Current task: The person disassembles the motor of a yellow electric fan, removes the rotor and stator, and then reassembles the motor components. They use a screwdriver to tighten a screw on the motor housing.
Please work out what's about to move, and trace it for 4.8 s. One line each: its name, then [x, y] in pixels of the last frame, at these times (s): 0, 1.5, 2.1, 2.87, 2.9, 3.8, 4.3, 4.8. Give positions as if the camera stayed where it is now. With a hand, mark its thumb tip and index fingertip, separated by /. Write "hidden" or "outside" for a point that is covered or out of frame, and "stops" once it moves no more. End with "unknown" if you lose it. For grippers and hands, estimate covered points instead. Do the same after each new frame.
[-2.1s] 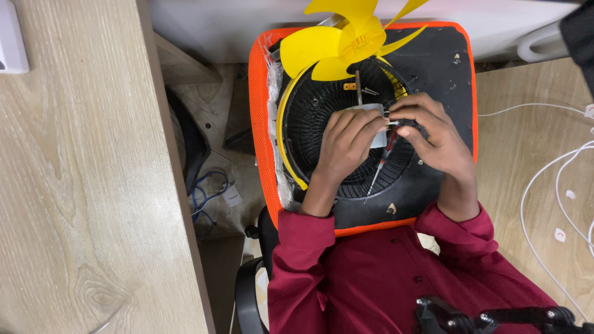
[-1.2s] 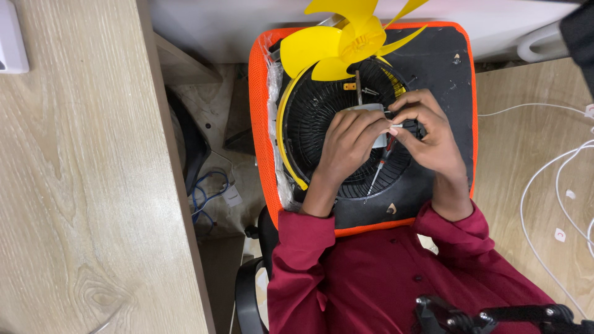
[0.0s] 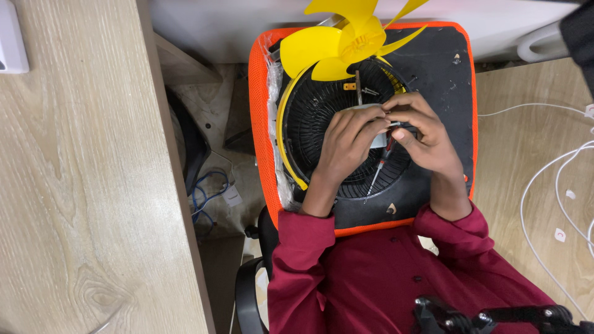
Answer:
right hand: [391, 132]/[387, 122] [397, 127]/[389, 119] [391, 127]/[388, 124] [391, 127]/[387, 125] [391, 127]/[387, 125] [395, 129]/[388, 121] [385, 124]/[390, 119] [397, 119]/[400, 114]

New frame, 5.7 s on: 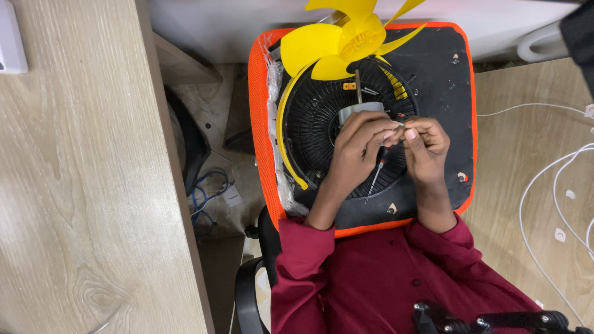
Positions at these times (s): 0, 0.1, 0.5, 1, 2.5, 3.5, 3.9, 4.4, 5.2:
long silver screw: [401, 124] [402, 125] [405, 134] [409, 147] [390, 137] [387, 138] [386, 130] [385, 124] hidden
small metal nut: hidden hidden [388, 134] [377, 141] hidden hidden hidden hidden [393, 131]
left hand: [385, 130]/[392, 122] [385, 134]/[391, 127] [384, 135]/[388, 124] [376, 145]/[382, 133] [378, 152]/[366, 119] [378, 153]/[362, 116] [376, 154]/[363, 116] [377, 154]/[363, 117] [390, 134]/[392, 99]
right hand: [411, 132]/[407, 124] [413, 132]/[408, 126] [415, 138]/[417, 131] [413, 148]/[417, 142] [397, 146]/[393, 137] [387, 138]/[392, 135] [383, 137]/[386, 116] [386, 130]/[388, 117] [400, 132]/[394, 129]

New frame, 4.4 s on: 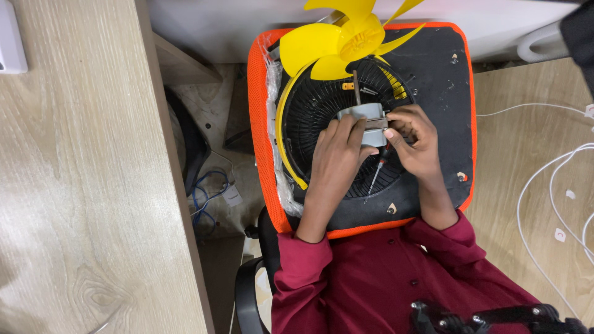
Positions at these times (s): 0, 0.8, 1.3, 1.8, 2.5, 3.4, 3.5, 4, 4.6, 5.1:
small metal nut: hidden [393, 131] [403, 111] [387, 113] [384, 118] hidden hidden hidden [384, 115] hidden
left hand: [377, 154]/[363, 117] [391, 133]/[392, 99] [393, 138]/[385, 114] [388, 138]/[382, 121] [387, 142]/[383, 127] [386, 139]/[384, 113] [386, 140]/[385, 112] [386, 137]/[384, 115] [386, 139]/[381, 108] [387, 139]/[383, 113]
right hand: [386, 130]/[388, 117] [400, 131]/[394, 129] [405, 112]/[401, 108] [391, 111]/[389, 108] [389, 118]/[386, 118] [394, 107]/[389, 115] [397, 107]/[389, 115] [399, 114]/[388, 115] [389, 111]/[384, 113] [391, 111]/[384, 113]

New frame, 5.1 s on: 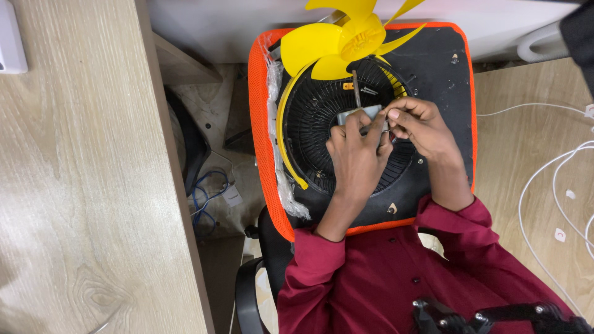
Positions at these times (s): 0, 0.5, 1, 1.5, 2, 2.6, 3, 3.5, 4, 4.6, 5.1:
left hand: [387, 139]/[384, 114] [388, 138]/[382, 114] [387, 137]/[382, 114] [387, 136]/[383, 114] [387, 137]/[379, 117] [386, 139]/[382, 113] [387, 139]/[383, 109] [388, 134]/[379, 107] [378, 128]/[362, 108] [371, 158]/[345, 134] [381, 147]/[351, 127]
right hand: [392, 111]/[385, 113] [399, 112]/[388, 113] [403, 113]/[390, 112] [402, 113]/[390, 112] [404, 116]/[389, 114] [403, 120]/[389, 112] [406, 124]/[391, 110] [408, 121]/[398, 106] [374, 159]/[397, 115] [383, 139]/[379, 107] [395, 140]/[391, 112]

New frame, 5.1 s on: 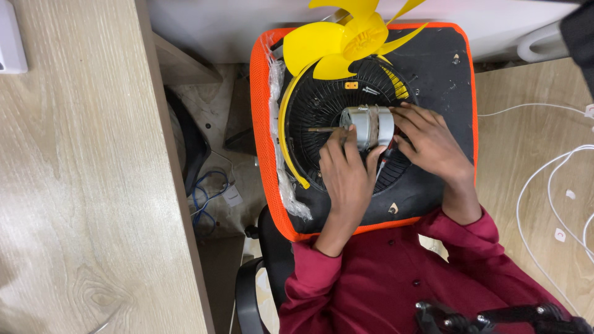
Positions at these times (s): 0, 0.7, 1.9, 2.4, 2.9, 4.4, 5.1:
red and black screwdriver: [383, 161] [395, 155] [429, 101] [427, 100] [425, 96] stops
left hand: [382, 147]/[351, 127] [382, 147]/[351, 125] [345, 119]/[347, 106] [346, 119]/[347, 107] [341, 118]/[343, 106] [349, 121]/[348, 109] [349, 118]/[348, 112]
right hand: [396, 140]/[391, 112] [419, 143]/[408, 124] [472, 97]/[476, 88] [469, 97]/[473, 88] [461, 101]/[483, 86] [456, 96]/[478, 81] [462, 95]/[473, 81]

